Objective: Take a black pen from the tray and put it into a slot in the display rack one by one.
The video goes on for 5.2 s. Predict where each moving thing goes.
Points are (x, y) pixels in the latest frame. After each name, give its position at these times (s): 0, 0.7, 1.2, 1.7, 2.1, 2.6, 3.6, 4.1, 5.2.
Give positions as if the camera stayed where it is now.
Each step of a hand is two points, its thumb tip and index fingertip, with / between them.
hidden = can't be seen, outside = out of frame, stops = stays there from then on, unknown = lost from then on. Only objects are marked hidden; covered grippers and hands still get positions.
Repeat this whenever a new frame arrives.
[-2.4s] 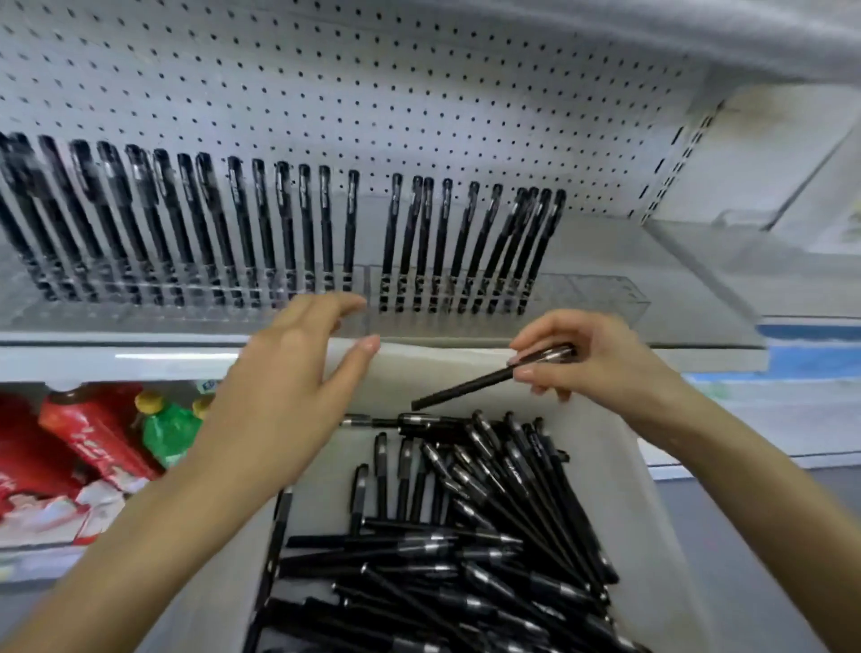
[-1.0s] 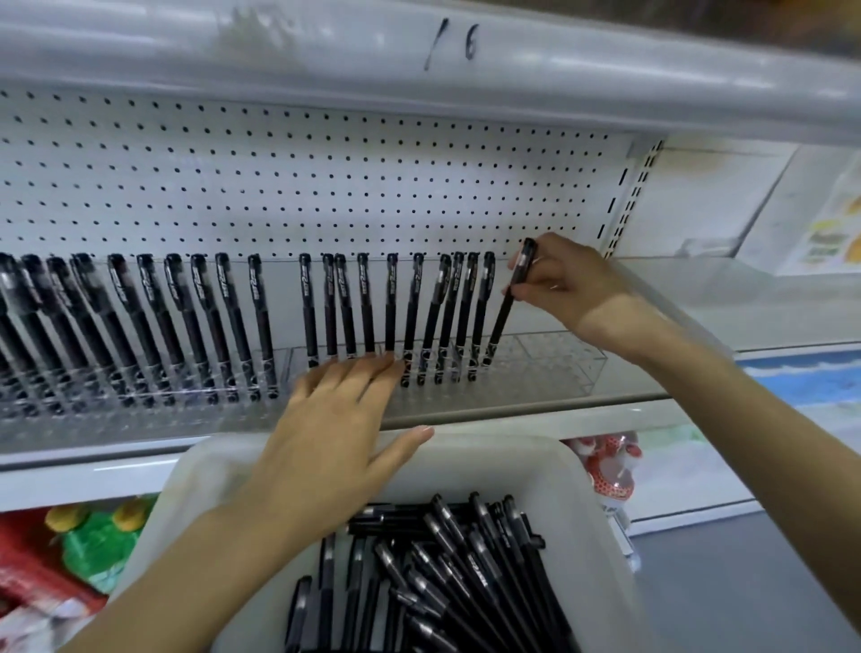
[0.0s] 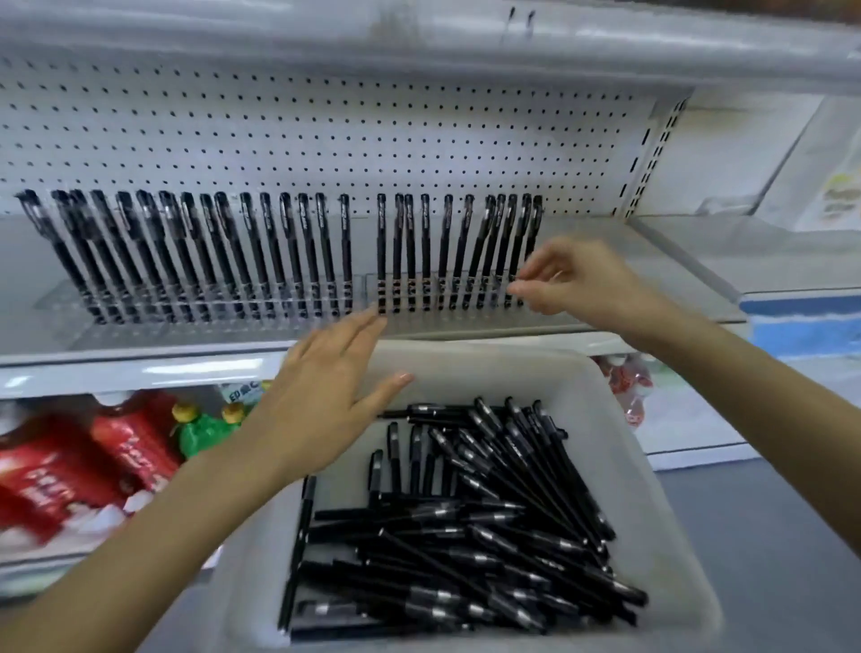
black pen: hidden (399, 523) (392, 526) (403, 471) (558, 331) (594, 204) (550, 236) (542, 251) (542, 251)
white plastic tray: (457, 498) (470, 483) (471, 488) (461, 498) (429, 470) (429, 470) (429, 470) (429, 470) (453, 508)
left hand: (411, 374)/(391, 308) (286, 460)/(290, 439) (290, 464)/(297, 444) (279, 418)/(259, 376) (443, 314)/(430, 266) (483, 339)/(454, 310) (499, 347)/(463, 302) (504, 334)/(471, 283) (301, 462)/(299, 437)
right hand: (504, 286)/(519, 279) (387, 533)/(402, 517) (399, 530)/(403, 523) (431, 443)/(419, 448) (558, 296)/(560, 292) (599, 186)/(618, 171) (543, 229)/(562, 215) (551, 255)/(559, 235) (447, 487)/(452, 459)

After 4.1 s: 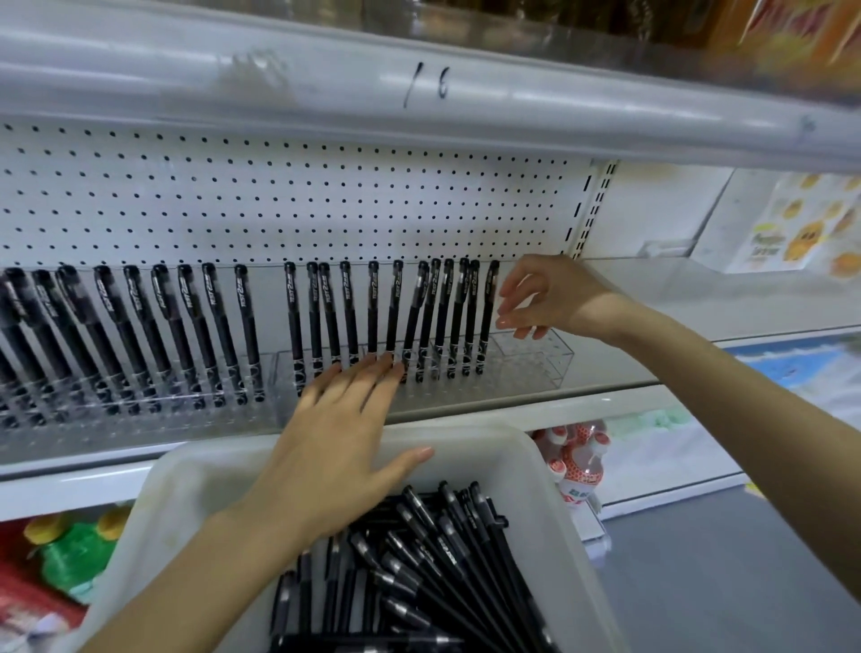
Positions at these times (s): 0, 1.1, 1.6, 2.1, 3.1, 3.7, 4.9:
black pen: hidden hidden (434, 602) (456, 587) (538, 278) (507, 313) (509, 314)
white plastic tray: (350, 579) outside outside outside stops
left hand: (440, 436)/(405, 360) (161, 646)/(158, 612) outside/(177, 608) (113, 605)/(97, 524) (466, 420)/(434, 371) (479, 431)/(442, 353) (307, 515)/(310, 438)
right hand: (496, 323)/(504, 300) (380, 625)/(385, 584) (383, 590)/(368, 559) (419, 558)/(405, 522) (556, 250)/(560, 230) (509, 290)/(509, 271) (439, 562)/(456, 497)

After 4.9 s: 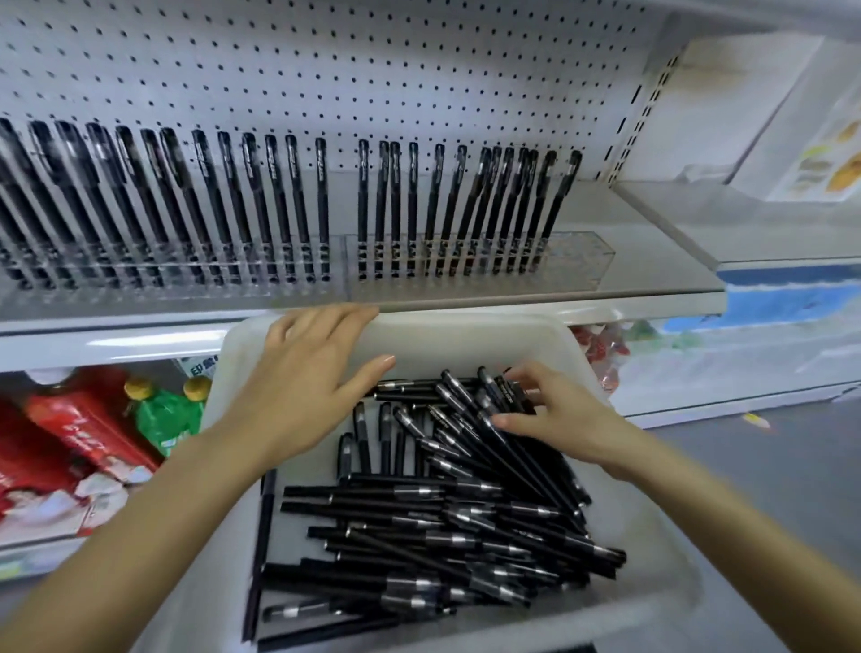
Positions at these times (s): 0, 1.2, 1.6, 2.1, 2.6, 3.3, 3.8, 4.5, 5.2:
black pen: (527, 424) (519, 402) (558, 324) (618, 182) (612, 166) (570, 214) stops
black pen: hidden hidden hidden hidden hidden hidden hidden (513, 446) (516, 423)
left hand: (392, 354)/(381, 306) (394, 357)/(375, 305) (481, 308)/(466, 262) (567, 261)/(559, 207) (564, 276)/(550, 221) (568, 274)/(554, 222) (479, 323)/(468, 271) (392, 349)/(378, 305) (396, 342)/(384, 305)
right hand: (489, 415)/(500, 372) (490, 374)/(494, 359) (533, 288)/(545, 275) (617, 150)/(636, 106) (631, 129)/(634, 100) (579, 183)/(580, 166) (548, 295)/(556, 288) (446, 429)/(465, 404) (470, 399)/(479, 393)

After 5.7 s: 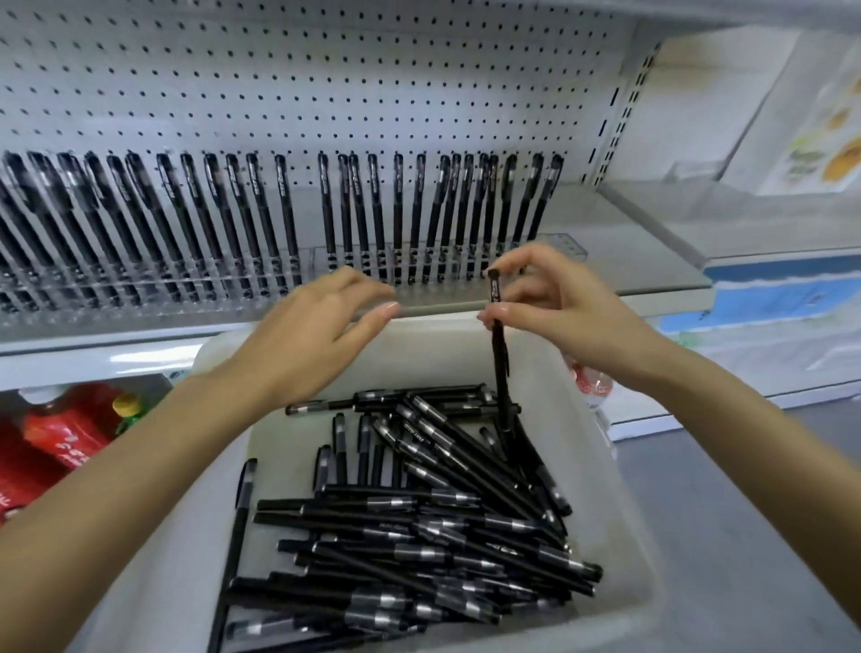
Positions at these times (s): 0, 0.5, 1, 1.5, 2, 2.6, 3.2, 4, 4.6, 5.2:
black pen: (500, 353) (612, 182) (563, 204) (551, 216) stops
black pen: hidden hidden hidden hidden hidden (465, 434) (471, 431) (543, 277) (598, 170) (566, 215)
left hand: (403, 298)/(401, 283) (533, 276)/(524, 240) (533, 275)/(523, 235) (531, 275)/(522, 234) (496, 279)/(492, 243) (412, 326)/(412, 309) (400, 314)/(410, 305) (488, 251)/(484, 229) (526, 276)/(507, 234) (524, 282)/(507, 229)
right hand: (485, 309)/(489, 277) (629, 155)/(654, 129) (575, 173)/(589, 152) (553, 191)/(561, 165) (570, 201)/(580, 174) (413, 423)/(425, 390) (413, 408)/(424, 401) (550, 232)/(547, 194) (614, 134)/(634, 110) (562, 198)/(567, 181)

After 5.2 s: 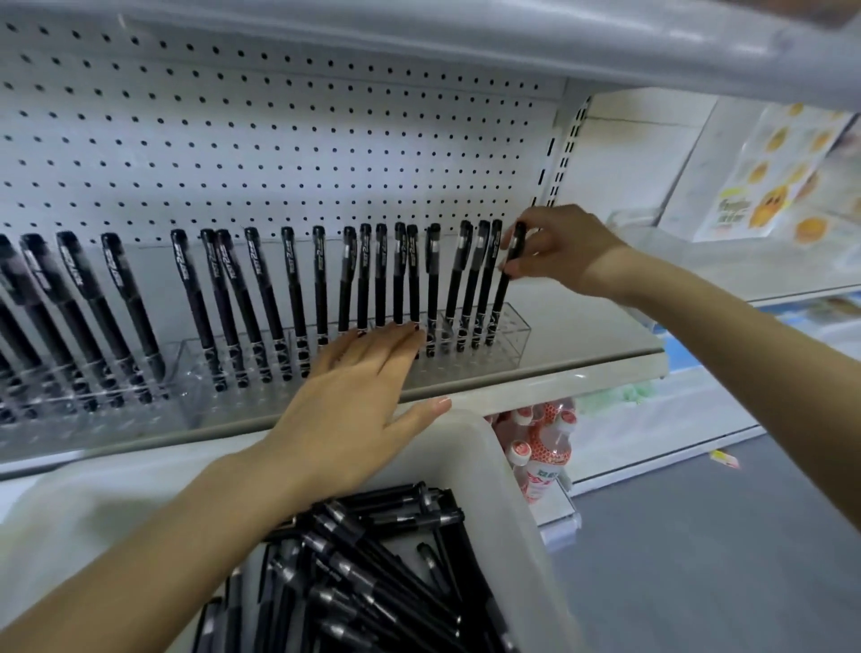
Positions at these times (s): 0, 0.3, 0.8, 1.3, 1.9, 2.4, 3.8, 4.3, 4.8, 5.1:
black pen: hidden hidden hidden (379, 563) (282, 536) (138, 568) outside outside outside outside
left hand: (448, 397)/(432, 311) (449, 399)/(428, 312) (266, 542)/(278, 388) (74, 613)/(68, 468) outside outside outside outside outside outside
right hand: (498, 268)/(502, 247) (499, 282)/(506, 248) (383, 461)/(405, 412) (276, 572)/(315, 544) (197, 521)/(175, 543) outside outside outside outside outside

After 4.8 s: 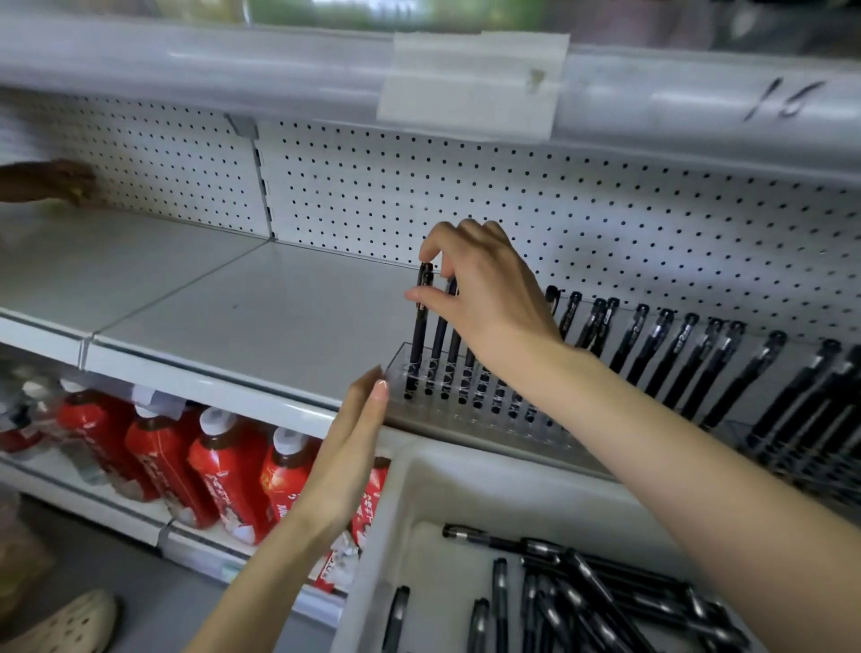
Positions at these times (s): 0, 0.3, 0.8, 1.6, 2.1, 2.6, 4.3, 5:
black pen: hidden hidden outside outside outside (502, 370) (437, 327) (434, 335)
white plastic tray: (572, 586) (572, 586) outside outside outside (537, 606) stops
left hand: (380, 379)/(390, 358) (375, 407)/(370, 363) (427, 546)/(416, 495) (401, 589)/(417, 553) (371, 621)/(389, 565) (353, 437)/(341, 392) (377, 362)/(394, 367) (371, 359)/(382, 347)
right hand: (405, 282)/(421, 249) (443, 361)/(458, 329) (585, 595)/(602, 581) (571, 640)/(591, 636) (549, 638)/(551, 615) (502, 321)/(537, 278) (428, 284)/(441, 253) (435, 286)/(444, 254)

